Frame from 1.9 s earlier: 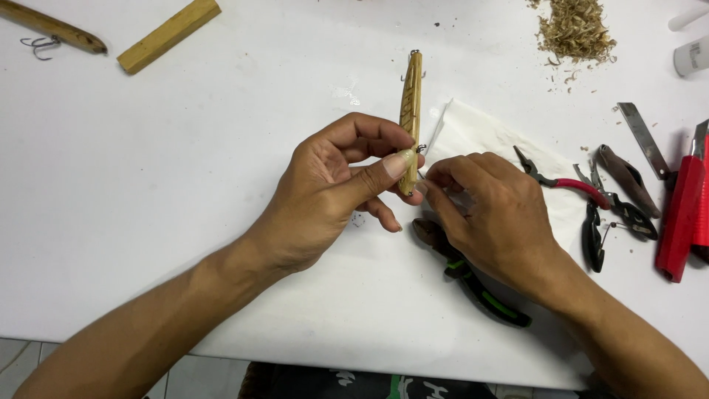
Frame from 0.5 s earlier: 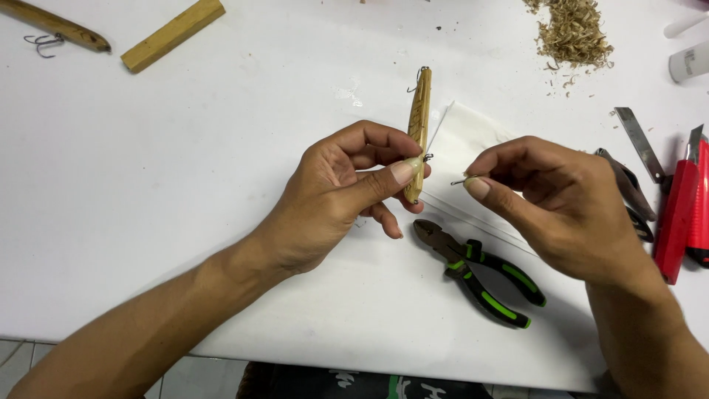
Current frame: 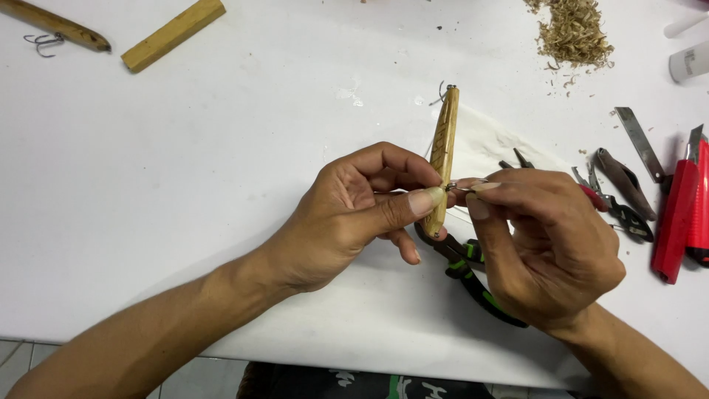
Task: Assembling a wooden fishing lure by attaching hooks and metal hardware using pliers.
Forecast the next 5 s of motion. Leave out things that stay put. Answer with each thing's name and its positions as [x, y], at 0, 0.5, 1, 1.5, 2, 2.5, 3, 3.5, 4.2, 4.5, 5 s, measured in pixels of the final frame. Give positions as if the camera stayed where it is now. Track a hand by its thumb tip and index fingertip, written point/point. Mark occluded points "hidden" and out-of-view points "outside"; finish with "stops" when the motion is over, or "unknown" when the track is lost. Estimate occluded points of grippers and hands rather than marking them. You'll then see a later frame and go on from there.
carved wooden fishing lure: [443, 161] [439, 168] [440, 168] [441, 167] [444, 168] [442, 166] [438, 168] [439, 170] stops
small metal treble hook: [466, 190] [470, 197] [472, 201] stops
left hand: [431, 204]/[441, 188] [431, 199]/[433, 192] [436, 210]/[447, 184] [430, 201]/[448, 189] [433, 202]/[449, 193] [434, 201]/[446, 197] [432, 201]/[447, 200] [435, 207]/[456, 202] stops
right hand: [475, 188]/[488, 193] [476, 198]/[493, 201] [480, 199]/[495, 206] [474, 203]/[492, 208] [476, 201]/[493, 211] [469, 204]/[487, 213] [475, 205]/[492, 214] [476, 203]/[493, 212] [476, 196]/[492, 212] [489, 197]/[492, 216] [477, 199]/[489, 216]

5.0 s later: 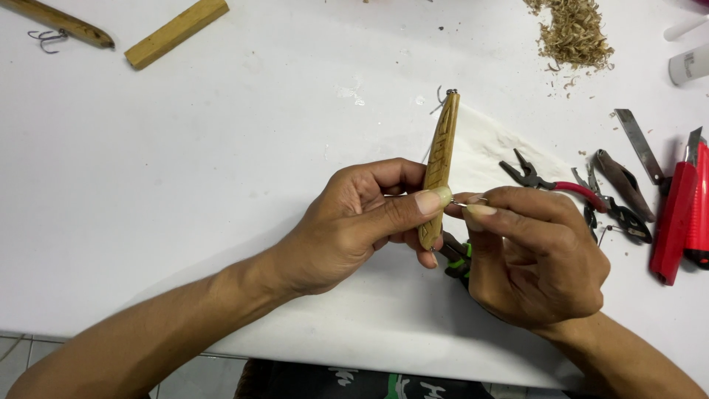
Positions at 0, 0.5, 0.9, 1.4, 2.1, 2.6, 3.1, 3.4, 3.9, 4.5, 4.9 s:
carved wooden fishing lure: [439, 172] [441, 168] [439, 170] [436, 170] [435, 170] [438, 172] [441, 175] [430, 165] [442, 157] [462, 184] [478, 222]
small metal treble hook: [470, 203] [471, 202] [472, 206] [468, 207] [465, 203] [465, 203] [466, 209] [453, 213] [444, 216] [435, 232] [444, 251]
left hand: [436, 201]/[459, 201] [437, 203]/[464, 195] [442, 206]/[462, 204] [440, 206]/[463, 198] [439, 202]/[458, 201] [440, 205]/[456, 208] [442, 211]/[461, 209] [432, 202]/[456, 198] [426, 193]/[459, 174] [432, 209]/[467, 213] [448, 229]/[474, 242]
right hand: [477, 198]/[489, 214] [470, 201]/[490, 213] [465, 204]/[491, 216] [460, 205]/[486, 219] [468, 195]/[481, 214] [474, 195]/[481, 215] [471, 204]/[483, 219] [455, 219]/[463, 223] [446, 250]/[445, 245] [548, 201]/[551, 186] [487, 217]/[492, 200]

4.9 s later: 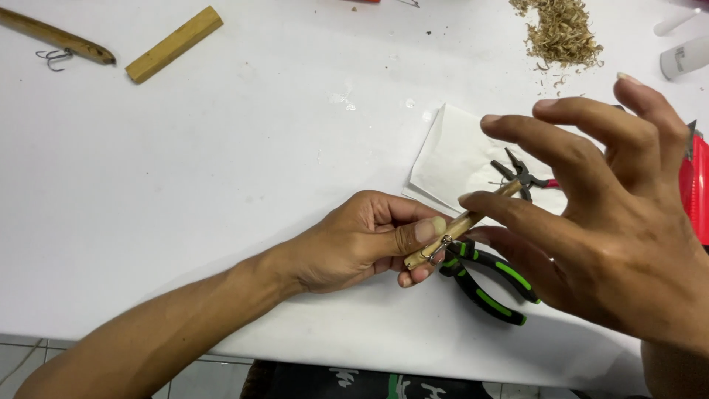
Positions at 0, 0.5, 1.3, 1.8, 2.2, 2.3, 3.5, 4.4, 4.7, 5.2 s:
carved wooden fishing lure: [463, 224] [482, 204] [468, 212] [455, 183] [458, 182] [459, 185] [478, 253] [482, 252] [485, 259] [484, 258]
small metal treble hook: [432, 253] [451, 194] [440, 195] [428, 169] hidden hidden [443, 217] stops
red-handled needle-nose pliers: [525, 180] [525, 180] [525, 180] [529, 183] [530, 189] [527, 196] [523, 234] [515, 234] stops
left hand: [434, 231]/[461, 243] [437, 212]/[448, 197] [437, 209]/[444, 196] [420, 180]/[425, 167] [421, 176]/[425, 166] [422, 177]/[428, 168] [435, 221]/[449, 215] [437, 227]/[452, 217] stops
right hand: [471, 218]/[475, 202] [490, 210]/[497, 198] [474, 220]/[485, 199] [530, 238]/[553, 181] [525, 243]/[547, 182] [522, 244]/[541, 188] [541, 248]/[515, 247] [534, 246]/[518, 263] [535, 243]/[543, 278] [529, 239]/[531, 277]

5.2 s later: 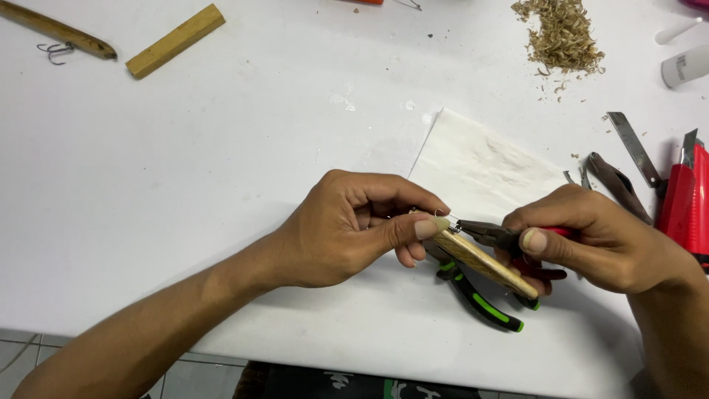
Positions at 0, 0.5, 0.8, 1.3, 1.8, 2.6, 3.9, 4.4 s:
carved wooden fishing lure: [477, 259] [474, 254] [468, 243] [470, 252] [479, 266] [458, 234] [462, 230] [446, 217]
small metal treble hook: [442, 218] [446, 221] [443, 217] [442, 224] [447, 229] [445, 207] [440, 201] [438, 195]
red-handled needle-nose pliers: [505, 237] [501, 233] [498, 229] [495, 232] [495, 243] [492, 226] [489, 223] [486, 219]
left hand: [432, 228]/[447, 215] [431, 224]/[444, 212] [428, 220]/[442, 210] [418, 204]/[435, 216] [422, 208]/[439, 220] [429, 208]/[439, 203] [427, 206]/[436, 204] [422, 200]/[431, 198]
right hand: [524, 241]/[527, 280] [518, 241]/[537, 275] [515, 236]/[523, 272] [514, 238]/[529, 278] [515, 239]/[502, 276] [510, 232]/[491, 258] [507, 228]/[497, 267] [502, 231]/[482, 250]

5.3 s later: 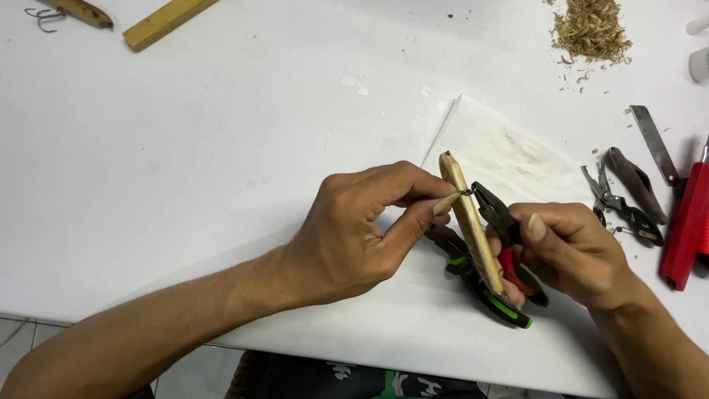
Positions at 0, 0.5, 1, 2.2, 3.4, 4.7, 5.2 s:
carved wooden fishing lure: [472, 224] [454, 191] [450, 195] [462, 208] [448, 202] [440, 197] [440, 197]
red-handled needle-nose pliers: [504, 222] [500, 214] [497, 209] [500, 214] [494, 217] [492, 222] [496, 214]
left hand: [440, 203]/[452, 198] [435, 197]/[442, 197] [433, 194]/[442, 191] [441, 196]/[446, 188] [432, 195]/[441, 187] [424, 192]/[439, 191] [423, 192]/[435, 189]
right hand: [527, 226]/[494, 258] [516, 232]/[485, 227] [509, 226]/[487, 220] [523, 229]/[486, 241] [517, 225]/[479, 248] [516, 225]/[484, 260] [505, 234]/[492, 220]

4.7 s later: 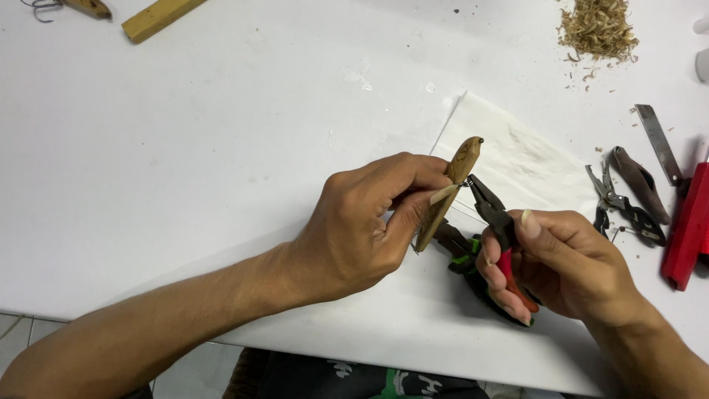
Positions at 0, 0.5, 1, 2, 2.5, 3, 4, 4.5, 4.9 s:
carved wooden fishing lure: [448, 195] [447, 195] [446, 196] [442, 194] [444, 184] [440, 193] [448, 176] [449, 172] [448, 170]
red-handled needle-nose pliers: [498, 221] [502, 213] [495, 218] [492, 215] [490, 213] [488, 220] [484, 223] [487, 215] [491, 213]
left hand: [430, 190]/[446, 189] [430, 190]/[442, 187] [428, 192]/[441, 186] [433, 186]/[438, 196] [426, 186]/[435, 192] [431, 186]/[436, 192] [425, 185]/[437, 185] [432, 183]/[435, 184] [428, 184]/[429, 186]
right hand: [522, 224]/[489, 259] [512, 234]/[498, 219] [516, 226]/[480, 255] [507, 230]/[477, 248] [500, 228]/[486, 257] [504, 231]/[468, 254] [505, 234]/[471, 270] [499, 232]/[477, 250] [497, 231]/[493, 222]

